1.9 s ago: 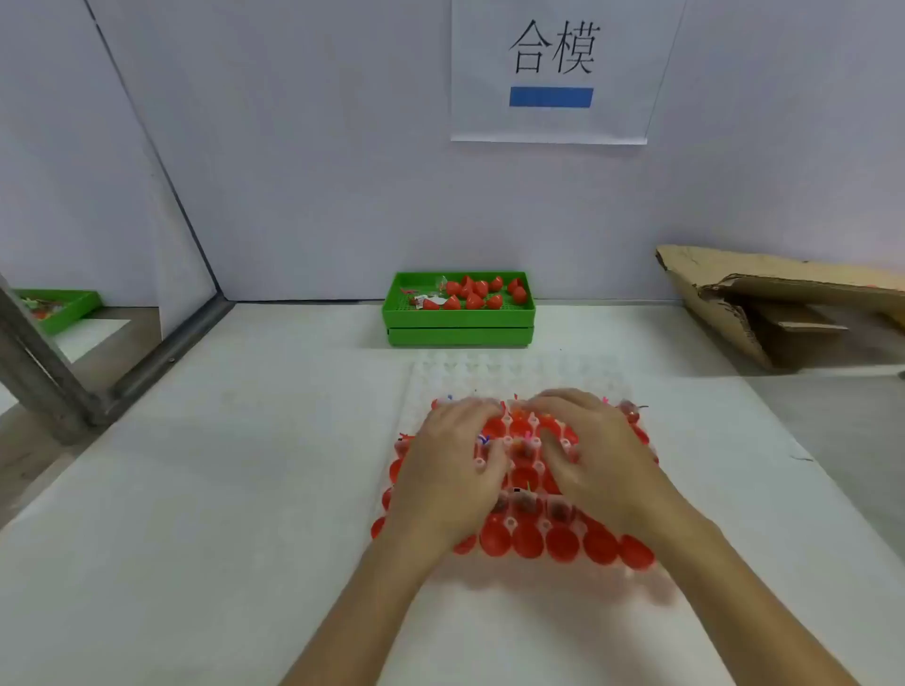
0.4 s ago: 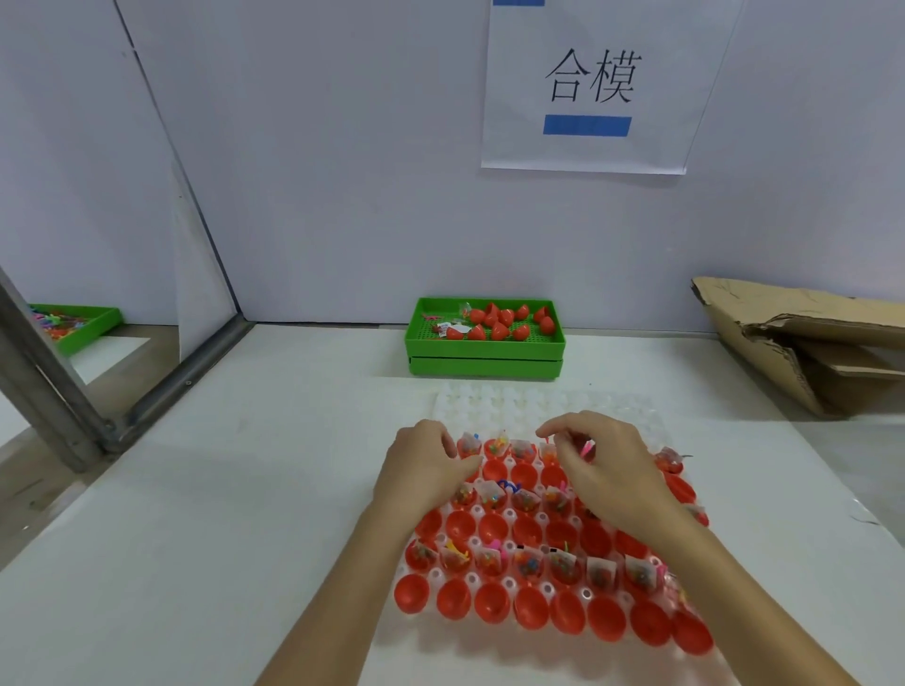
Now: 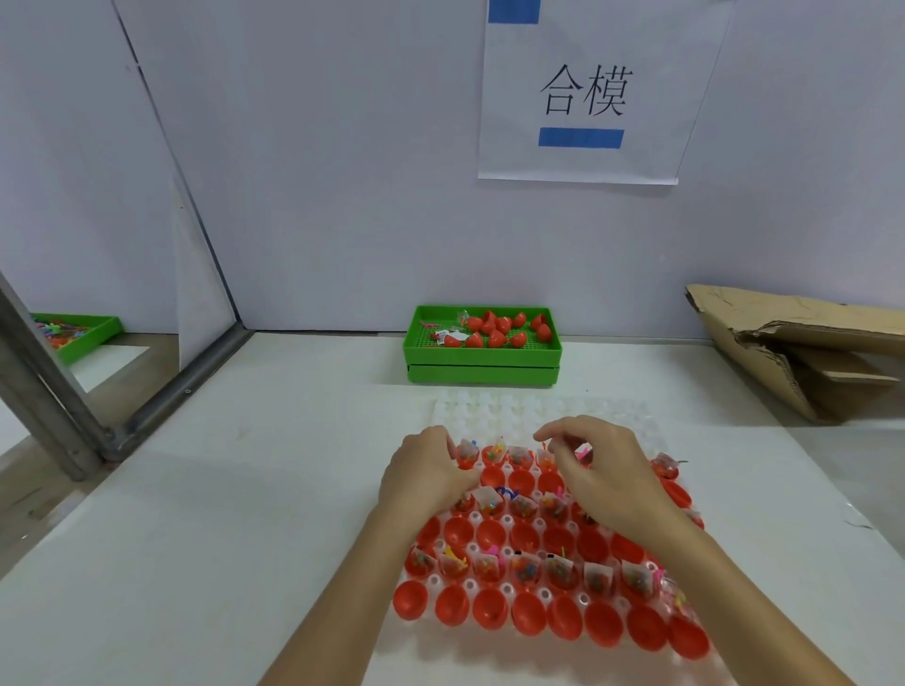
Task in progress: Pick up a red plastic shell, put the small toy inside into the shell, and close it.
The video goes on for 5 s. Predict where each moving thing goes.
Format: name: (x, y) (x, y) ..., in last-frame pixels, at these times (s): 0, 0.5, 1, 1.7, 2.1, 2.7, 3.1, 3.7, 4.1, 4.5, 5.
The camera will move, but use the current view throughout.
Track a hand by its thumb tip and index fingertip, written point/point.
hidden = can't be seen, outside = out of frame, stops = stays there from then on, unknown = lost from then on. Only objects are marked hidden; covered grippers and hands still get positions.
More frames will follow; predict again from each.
red hinged plastic egg shell: (468, 464) (468, 464) (465, 464) (466, 455) (497, 422) (522, 421) (523, 421) (524, 403) (537, 363) (541, 348) (546, 345)
small blue toy in clear packet: (467, 451) (467, 451) (467, 449) (464, 437) (478, 414) (502, 409) (503, 414) (501, 399) (518, 361) (523, 347) (529, 343)
left hand: (475, 467)/(453, 454) (470, 439)/(455, 424) (463, 449)/(470, 439) (457, 445)/(459, 432) (487, 413)/(469, 416) (517, 420)/(497, 400) (520, 428)/(510, 407) (519, 416)/(515, 392) (530, 375)/(530, 358) (537, 374)/(537, 337) (545, 364)/(536, 346)
right hand: (557, 438)/(533, 440) (549, 434)/(524, 436) (552, 433)/(527, 436) (541, 433)/(517, 434) (513, 443)/(507, 404) (533, 434)/(521, 415) (538, 433)/(524, 409) (534, 419)/(528, 391) (546, 384)/(541, 363) (552, 370)/(549, 345) (555, 363)/(547, 342)

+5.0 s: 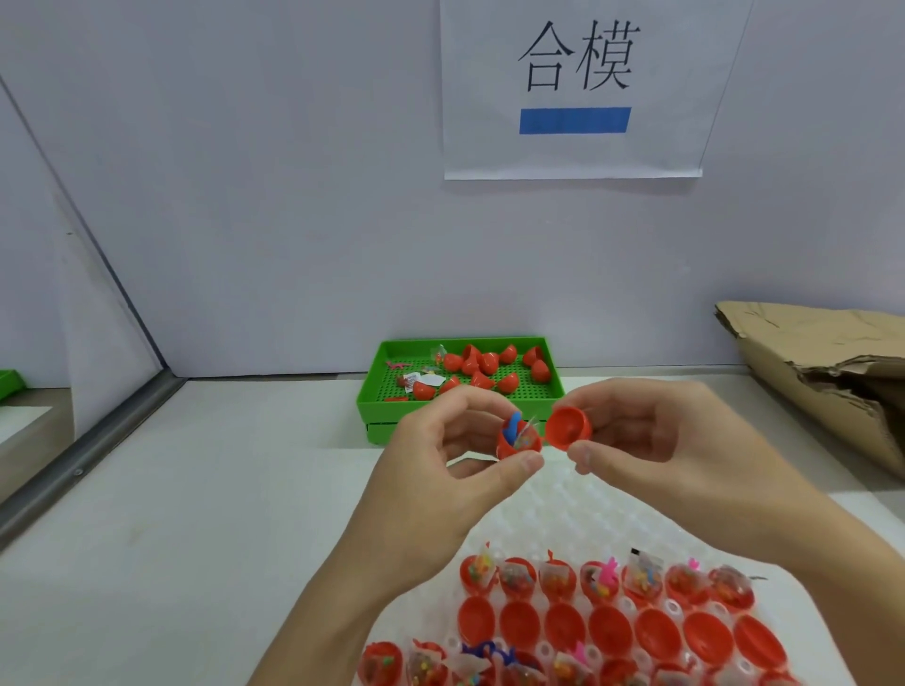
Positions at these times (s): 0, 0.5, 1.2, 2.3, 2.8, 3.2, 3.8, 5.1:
red hinged plastic egg shell: (546, 436) (557, 438) (558, 435) (562, 444) (558, 430) (559, 427) (553, 419) (534, 402)
small blue toy in clear packet: (518, 430) (530, 442) (535, 434) (553, 443) (557, 426) (561, 423) hidden hidden
left hand: (546, 458)/(530, 427) (550, 464)/(559, 439) (552, 449)/(562, 405) (551, 438)/(563, 433) (565, 458)/(561, 400) (566, 453)/(568, 406) (562, 451)/(562, 380) (554, 421)/(555, 367)
right hand: (562, 452)/(548, 422) (572, 457)/(553, 407) (567, 455)/(552, 413) (559, 472)/(543, 418) (570, 461)/(549, 404) (576, 462)/(560, 385) (572, 449)/(556, 381) (560, 416)/(533, 369)

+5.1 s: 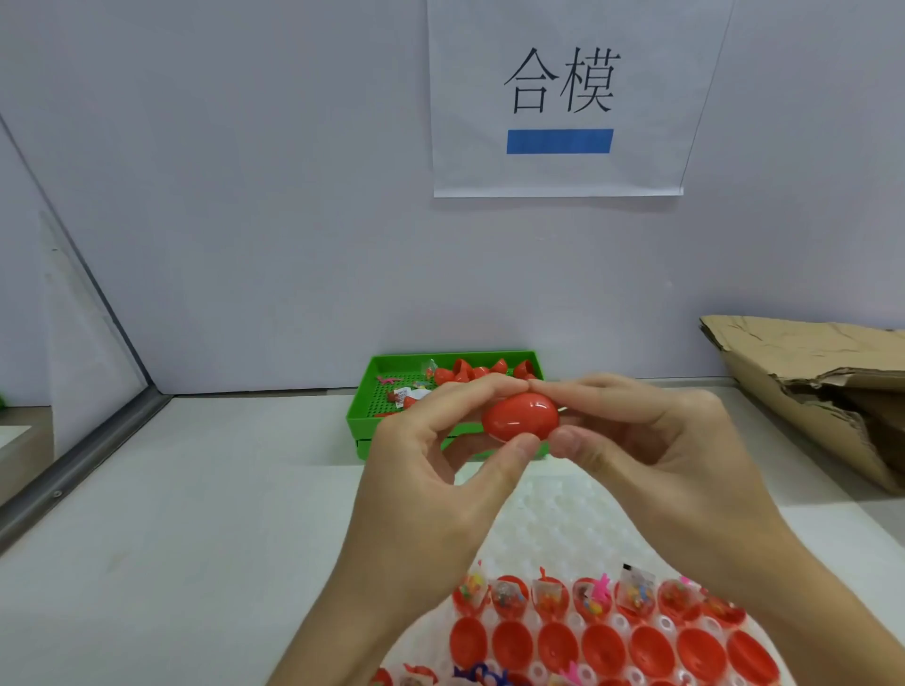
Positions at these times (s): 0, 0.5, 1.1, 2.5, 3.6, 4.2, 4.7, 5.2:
red hinged plastic egg shell: (522, 417) (525, 428) (526, 448) (532, 402) (526, 416) (531, 397) (533, 409) (532, 412)
left hand: (542, 436)/(542, 383) (555, 465)/(546, 396) (540, 470)/(554, 425) (561, 431)/(554, 364) (544, 433)/(552, 378) (555, 428)/(546, 366) (539, 440)/(552, 377) (537, 441)/(559, 381)
right hand: (548, 432)/(521, 385) (552, 452)/(530, 410) (532, 463)/(528, 433) (560, 405)/(536, 370) (536, 424)/(528, 397) (565, 407)/(539, 371) (561, 426)/(545, 379) (536, 423)/(541, 394)

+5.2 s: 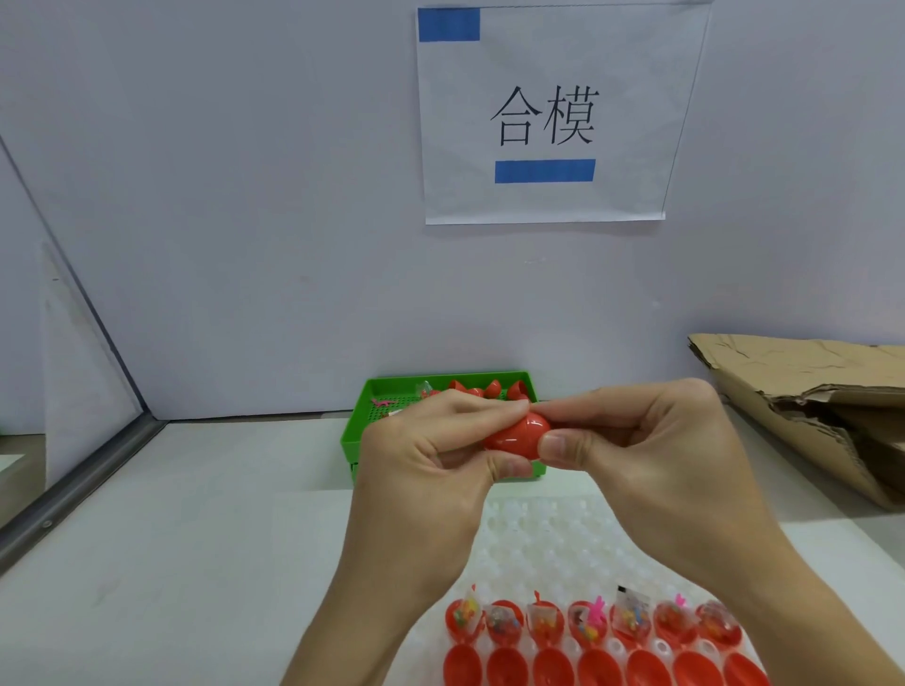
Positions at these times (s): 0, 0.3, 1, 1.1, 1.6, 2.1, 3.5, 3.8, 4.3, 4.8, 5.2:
left hand: (525, 462)/(544, 403) (496, 451)/(539, 401) (541, 448)/(544, 379) (540, 449)/(542, 388) (534, 464)/(545, 409) (509, 465)/(547, 418) (548, 460)/(544, 402) (524, 449)/(537, 386) (555, 454)/(544, 396) (540, 458)/(547, 401) (546, 449)/(553, 392)
right hand: (524, 445)/(526, 416) (529, 445)/(523, 420) (544, 436)/(520, 392) (547, 435)/(520, 399) (533, 441)/(529, 422) (538, 446)/(528, 431) (531, 426)/(532, 415) (522, 442)/(523, 416) (556, 429)/(538, 401) (535, 434)/(538, 422) (550, 431)/(536, 408)

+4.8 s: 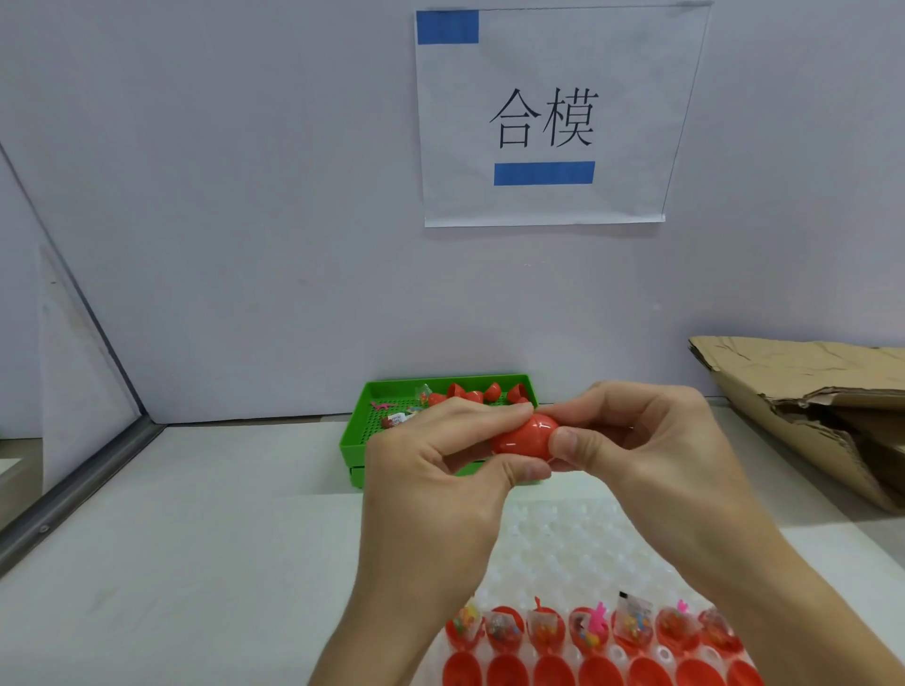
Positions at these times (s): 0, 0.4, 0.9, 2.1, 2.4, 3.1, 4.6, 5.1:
red hinged plastic egg shell: (526, 437) (529, 433) (525, 416) (529, 438) (530, 435) (525, 426) stops
left hand: (540, 463)/(547, 405) (546, 453)/(553, 396) (560, 446)/(540, 387) (542, 466)/(547, 403) (541, 463)/(549, 404) (551, 457)/(535, 393) (552, 451)/(544, 390) (546, 447)/(533, 380)
right hand: (534, 438)/(537, 426) (550, 435)/(536, 412) (561, 415)/(533, 400) (539, 444)/(543, 430) (534, 435)/(539, 426) (539, 421)/(545, 416) (552, 429)/(533, 393) (506, 443)/(497, 418)

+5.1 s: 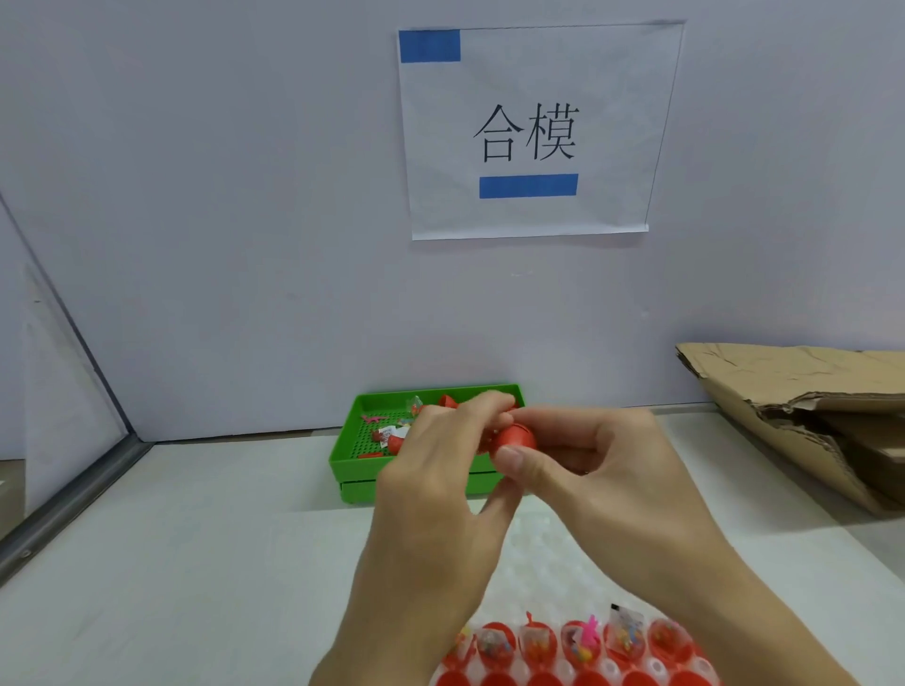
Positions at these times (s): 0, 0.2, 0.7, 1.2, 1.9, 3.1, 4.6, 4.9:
red hinged plastic egg shell: (513, 441) (510, 448) (498, 426) (505, 434) (510, 434) (505, 445) (515, 439) (512, 453)
left hand: (531, 460)/(516, 394) (533, 466)/(523, 407) (506, 447)/(507, 399) (494, 440)/(504, 413) (500, 443)/(509, 404) (492, 457)/(522, 428) (529, 452)/(526, 434) (506, 468)/(525, 451)
right hand: (491, 457)/(481, 432) (502, 461)/(481, 429) (526, 433)/(509, 409) (535, 417)/(513, 412) (522, 442)/(511, 412) (512, 462)/(495, 416) (533, 451)/(533, 430) (526, 455)/(524, 439)

